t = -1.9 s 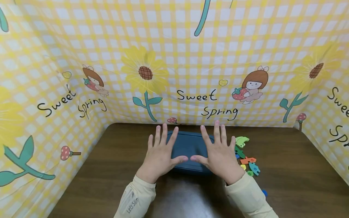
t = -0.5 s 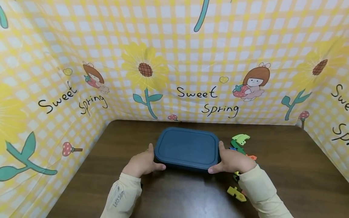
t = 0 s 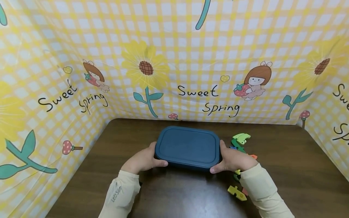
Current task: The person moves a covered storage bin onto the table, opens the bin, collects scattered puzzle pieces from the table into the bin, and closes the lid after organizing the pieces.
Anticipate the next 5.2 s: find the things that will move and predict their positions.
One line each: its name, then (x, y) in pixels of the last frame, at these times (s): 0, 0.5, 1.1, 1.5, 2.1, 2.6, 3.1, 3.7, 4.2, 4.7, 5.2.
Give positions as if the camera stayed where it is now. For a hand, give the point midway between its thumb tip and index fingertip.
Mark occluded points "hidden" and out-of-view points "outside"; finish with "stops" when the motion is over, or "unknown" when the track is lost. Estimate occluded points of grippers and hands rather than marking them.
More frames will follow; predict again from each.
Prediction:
dark blue plastic lid: (188, 146) (188, 146) (188, 146) (188, 146) (187, 143) (187, 142) (187, 142) (187, 136) (183, 128) (184, 121) (184, 119)
left hand: (157, 151) (157, 154) (157, 152) (156, 151) (157, 149) (157, 149) (156, 150) (155, 145) (149, 132) (138, 124) (136, 123)
right hand: (209, 153) (209, 153) (209, 151) (209, 150) (208, 151) (207, 150) (207, 151) (208, 141) (210, 135) (213, 119) (212, 120)

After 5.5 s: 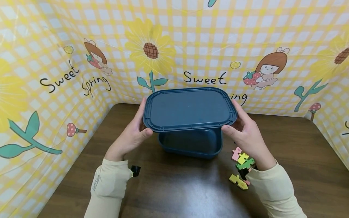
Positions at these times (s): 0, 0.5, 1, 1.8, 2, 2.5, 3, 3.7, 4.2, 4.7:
dark blue plastic lid: (190, 109) (187, 110) (184, 109) (133, 147) (129, 149) (119, 155) (120, 153) (123, 153) (124, 152) (125, 151)
left hand: (141, 110) (137, 108) (137, 108) (105, 117) (106, 117) (105, 123) (111, 124) (117, 126) (120, 126) (125, 124)
right hand: (220, 111) (220, 111) (214, 123) (152, 155) (146, 159) (127, 173) (125, 177) (122, 173) (124, 175) (127, 169)

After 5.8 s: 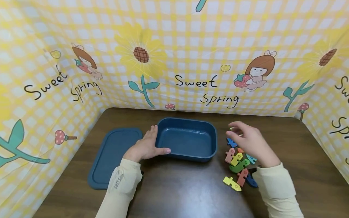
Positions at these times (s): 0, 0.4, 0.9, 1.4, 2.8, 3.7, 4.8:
light green crocodile head puzzle piece: (237, 130) (237, 130) (234, 129) (238, 126) (238, 129) (230, 123) (202, 119)
right hand: (220, 130) (234, 128) (227, 128) (230, 132) (235, 131) (226, 124) (200, 120)

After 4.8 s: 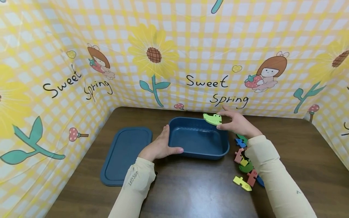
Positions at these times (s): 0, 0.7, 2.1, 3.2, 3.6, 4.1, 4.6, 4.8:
light green crocodile head puzzle piece: (213, 119) (194, 119) (179, 132) (182, 133) stops
right hand: (210, 120) (192, 120) (177, 131) (178, 133) (188, 118) (228, 119) (244, 134) (246, 141)

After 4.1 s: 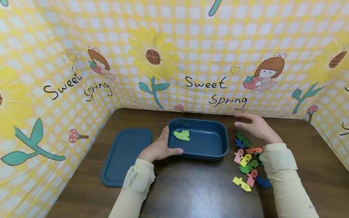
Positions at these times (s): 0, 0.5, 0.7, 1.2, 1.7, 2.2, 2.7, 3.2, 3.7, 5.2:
yellow pointed puzzle piece: (242, 184) (242, 184) (242, 184) (242, 184) (238, 181) (232, 181) (232, 182) (223, 162) (213, 140) (186, 122)
right hand: (227, 119) (243, 135) (245, 141) (243, 148) (235, 183) (223, 178) (224, 183) (215, 162) (205, 140) (179, 122)

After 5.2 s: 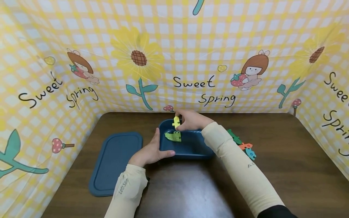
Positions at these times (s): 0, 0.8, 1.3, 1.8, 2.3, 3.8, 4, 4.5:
yellow pointed puzzle piece: (177, 123) (183, 135) stops
green crocodile leg puzzle piece: (241, 163) (241, 163) (241, 163) (241, 163) (241, 163) (241, 163) (246, 163) (248, 171)
right hand: (170, 123) (177, 136) (177, 136) (178, 128) (189, 117) (236, 158) (235, 162) (233, 171)

